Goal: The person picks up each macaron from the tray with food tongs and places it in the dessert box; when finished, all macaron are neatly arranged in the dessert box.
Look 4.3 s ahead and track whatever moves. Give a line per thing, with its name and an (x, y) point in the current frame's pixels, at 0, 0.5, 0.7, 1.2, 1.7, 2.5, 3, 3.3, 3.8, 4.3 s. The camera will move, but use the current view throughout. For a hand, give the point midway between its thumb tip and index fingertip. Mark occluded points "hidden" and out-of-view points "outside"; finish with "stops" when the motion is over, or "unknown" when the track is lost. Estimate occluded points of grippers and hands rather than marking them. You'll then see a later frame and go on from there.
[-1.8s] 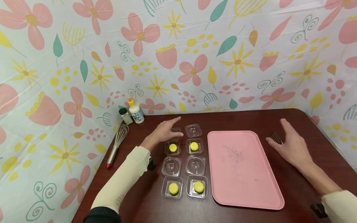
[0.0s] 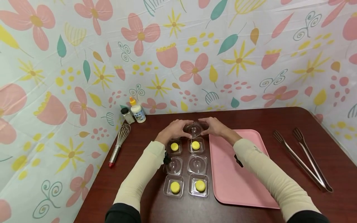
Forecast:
clear plastic dome lid: (195, 129) (194, 128) (193, 128) (194, 124) (194, 125) (196, 129) (197, 127) (196, 127) (195, 130) (195, 137)
left hand: (199, 129) (198, 129) (198, 129) (198, 124) (198, 124) (196, 128) (196, 128) (197, 128) (197, 131) (198, 138)
right hand: (206, 127) (204, 127) (205, 126) (206, 122) (208, 123) (209, 128) (210, 128) (209, 128) (204, 130) (205, 136)

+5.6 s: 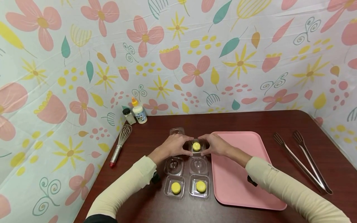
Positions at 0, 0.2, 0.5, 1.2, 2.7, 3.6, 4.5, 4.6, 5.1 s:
clear plastic dome lid: (198, 165) (198, 165) (198, 165) (198, 165) (198, 164) (198, 159) (200, 156) (200, 155) (199, 153)
left hand: (199, 146) (199, 146) (199, 145) (195, 154) (197, 163) (198, 157) (201, 156) stops
right hand: (205, 146) (206, 146) (207, 143) (211, 157) (209, 164) (210, 154) stops

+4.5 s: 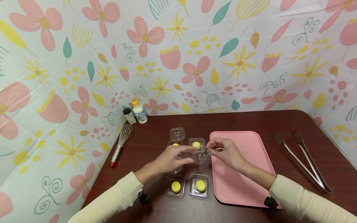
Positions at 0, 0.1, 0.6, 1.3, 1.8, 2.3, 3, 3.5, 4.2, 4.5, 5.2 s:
clear plastic dome lid: (200, 155) (200, 155) (199, 152) (198, 160) (200, 169) (201, 180) (200, 184) stops
left hand: (201, 155) (200, 155) (201, 155) (201, 161) (202, 169) (202, 178) (202, 184) (202, 186) (202, 184) (202, 181) (181, 133)
right hand: (213, 150) (213, 150) (211, 151) (208, 159) (209, 168) (209, 178) (209, 184) (208, 185) (208, 183) (207, 180) (197, 140)

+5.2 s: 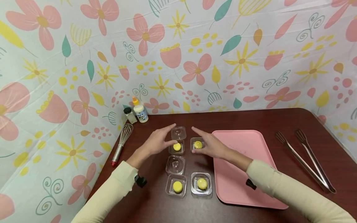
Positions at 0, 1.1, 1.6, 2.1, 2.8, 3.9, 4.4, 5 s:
right hand: (198, 139) (190, 131) (189, 131) (188, 128) (187, 127) (190, 132) (189, 134) (186, 137)

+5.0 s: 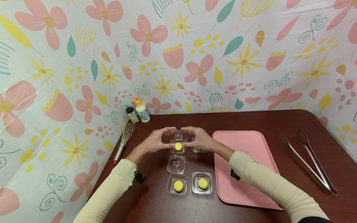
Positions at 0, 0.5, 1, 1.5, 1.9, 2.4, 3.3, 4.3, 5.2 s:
clear plastic dome lid: (178, 137) (178, 144) stops
clear plastic dome lid: (177, 164) (177, 164) (177, 164) (177, 164) (177, 164) (177, 164) (177, 164) (177, 163) (178, 151)
left hand: (181, 137) (181, 144) (181, 145) (180, 146) (181, 144) (175, 143) (175, 161) (177, 163) (179, 152)
right hand: (188, 137) (186, 144) (185, 146) (185, 148) (186, 142) (188, 146) (189, 164) (187, 163) (190, 150)

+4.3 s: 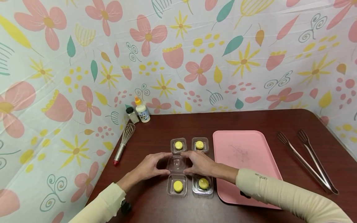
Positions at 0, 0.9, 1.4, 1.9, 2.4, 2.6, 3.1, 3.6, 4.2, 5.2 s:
clear plastic dome lid: (177, 163) (179, 151) (183, 148) (187, 146) (186, 146) (188, 144) (185, 145) (180, 148) (178, 165) (177, 185)
left hand: (177, 163) (180, 152) (186, 147) (187, 143) (189, 144) (189, 145) (188, 145) (185, 150) (182, 168) (181, 187)
right hand: (187, 163) (191, 150) (199, 143) (200, 143) (200, 148) (200, 148) (193, 145) (192, 149) (187, 166) (185, 185)

